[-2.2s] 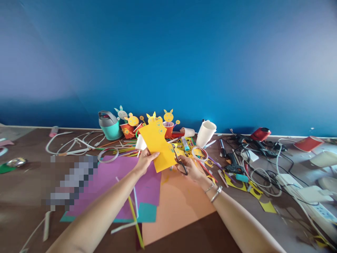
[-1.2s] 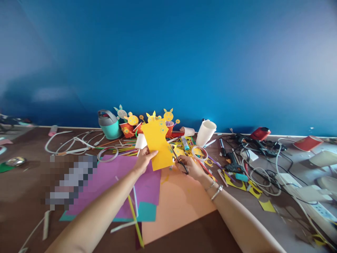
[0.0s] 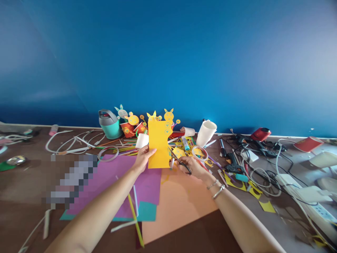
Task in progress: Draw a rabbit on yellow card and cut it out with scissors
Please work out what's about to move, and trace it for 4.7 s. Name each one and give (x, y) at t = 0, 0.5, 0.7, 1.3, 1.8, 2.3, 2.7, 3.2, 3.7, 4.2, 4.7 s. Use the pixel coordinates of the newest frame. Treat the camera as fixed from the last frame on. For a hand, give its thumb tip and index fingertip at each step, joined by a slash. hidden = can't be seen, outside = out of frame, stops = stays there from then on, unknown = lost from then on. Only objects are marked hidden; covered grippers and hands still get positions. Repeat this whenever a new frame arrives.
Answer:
right hand: (178, 166)/(178, 167) (180, 169)/(179, 169) (181, 169)/(180, 170) (179, 172)/(180, 172) (177, 173)/(176, 172) (177, 173)/(178, 173) (178, 174)/(178, 174) (178, 174)/(178, 173) (178, 172)/(177, 172) (178, 171)/(177, 172) (175, 171)/(176, 171)

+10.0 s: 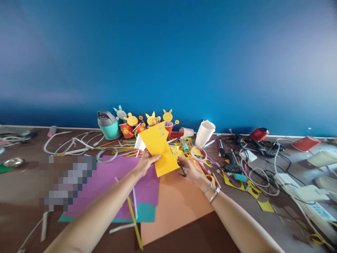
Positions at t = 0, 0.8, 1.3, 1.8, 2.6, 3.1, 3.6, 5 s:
large yellow card sheet: (160, 149) (160, 150) (160, 150) (158, 148) (161, 150) (159, 148) (160, 152) (164, 159)
black-handled scissors: (180, 164) (180, 165) (180, 165) (178, 162) (185, 163) (190, 163) (185, 159) (182, 161)
left hand: (162, 156)/(162, 151) (162, 158)/(163, 152) (162, 157)/(163, 153) (159, 154)/(159, 150) (160, 155)/(161, 151) (156, 152)/(157, 150) (158, 154)/(159, 151) (161, 157)/(163, 156)

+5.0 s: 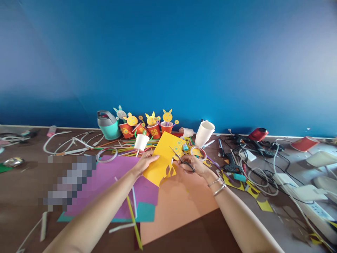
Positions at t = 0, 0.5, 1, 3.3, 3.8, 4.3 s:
large yellow card sheet: (163, 159) (163, 159) (164, 160) (176, 172) (175, 180) (175, 189)
black-handled scissors: (182, 161) (181, 161) (180, 161) hidden hidden (174, 169)
small yellow card piece with drawings: hidden hidden hidden (178, 146) (172, 154) (165, 161)
left hand: (161, 157)/(162, 156) (162, 159)/(165, 156) (163, 161)/(166, 161) (173, 173)/(171, 182) (156, 146)/(155, 146) (162, 155)/(159, 159)

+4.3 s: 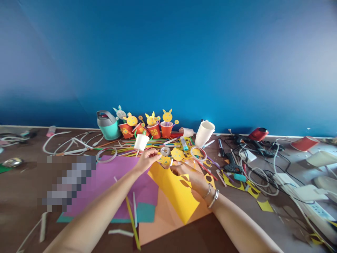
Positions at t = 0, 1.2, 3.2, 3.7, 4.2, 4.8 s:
black-handled scissors: (174, 169) (176, 163) hidden hidden hidden (175, 163)
small yellow card piece with drawings: (165, 162) (168, 153) stops
left hand: (162, 155)/(159, 159) (168, 158)/(163, 160) (170, 160)/(164, 162) (170, 160)/(164, 162) (169, 160)/(163, 161) (167, 158)/(161, 160)
right hand: (177, 170)/(174, 171) (169, 166)/(172, 166) unknown

